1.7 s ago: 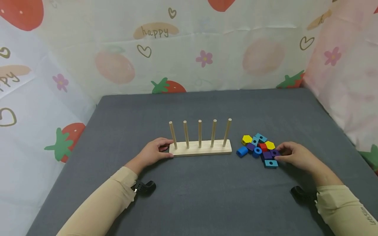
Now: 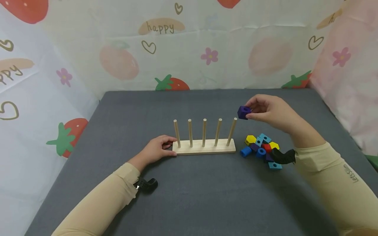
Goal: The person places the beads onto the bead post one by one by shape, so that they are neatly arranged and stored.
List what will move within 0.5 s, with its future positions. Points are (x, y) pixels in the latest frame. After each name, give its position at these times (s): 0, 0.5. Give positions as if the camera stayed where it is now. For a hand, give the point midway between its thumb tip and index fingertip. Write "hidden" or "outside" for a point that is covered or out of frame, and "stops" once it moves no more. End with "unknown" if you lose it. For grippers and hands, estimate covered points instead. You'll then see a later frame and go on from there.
purple square bead: (244, 113) (208, 112)
right hand: (239, 113) (206, 114)

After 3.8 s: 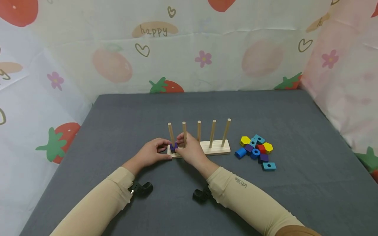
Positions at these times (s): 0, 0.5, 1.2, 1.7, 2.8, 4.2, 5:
purple square bead: (263, 158) (263, 158) (263, 158) hidden (263, 159) (262, 142) (234, 114)
right hand: (175, 142) (176, 142) (190, 143) (229, 140) (256, 154) (253, 138) (227, 117)

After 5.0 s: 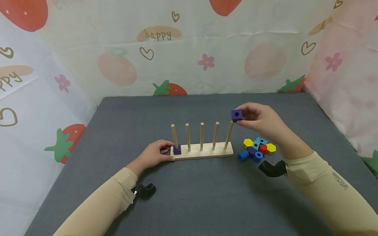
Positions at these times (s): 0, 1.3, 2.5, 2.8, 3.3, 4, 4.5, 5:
purple square bead: (237, 115) (172, 121) (175, 138) (176, 145) stops
right hand: (230, 118) (171, 122) (176, 135) (176, 141) (176, 143) (183, 143) (190, 146) (211, 145)

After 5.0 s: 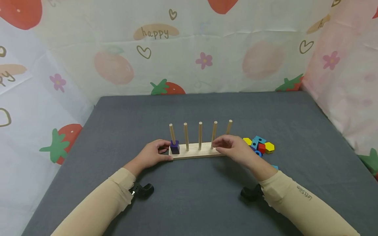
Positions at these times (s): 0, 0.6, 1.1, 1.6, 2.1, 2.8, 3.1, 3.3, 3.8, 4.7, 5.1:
purple square bead: (250, 151) (250, 151) (249, 150) (249, 151) (247, 151) (248, 149) (248, 145) (247, 143) (249, 132) (215, 112) (193, 114)
right hand: (210, 145) (241, 140) (242, 146) (241, 149) (240, 150) (241, 147) (241, 143) (240, 142) (241, 132) (211, 112) (190, 113)

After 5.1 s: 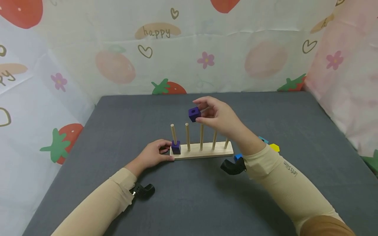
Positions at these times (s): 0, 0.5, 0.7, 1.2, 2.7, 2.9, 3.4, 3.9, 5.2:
purple square bead: (194, 114) (174, 122) (171, 122) (171, 123) (175, 142) stops
right hand: (192, 113) (173, 122) (171, 122) (171, 124) (176, 140) (176, 139) (181, 138) (193, 142) (231, 155)

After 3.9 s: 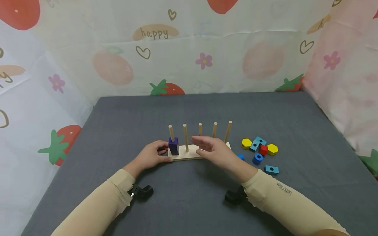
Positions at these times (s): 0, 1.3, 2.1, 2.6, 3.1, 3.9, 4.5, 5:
blue cylindrical bead: (241, 157) (241, 157) (238, 160) (239, 139) (221, 120) (185, 120) (183, 123) (184, 128)
right hand: (191, 143) (229, 155) (230, 157) (232, 138) (216, 120) (183, 120) (180, 122) (184, 122)

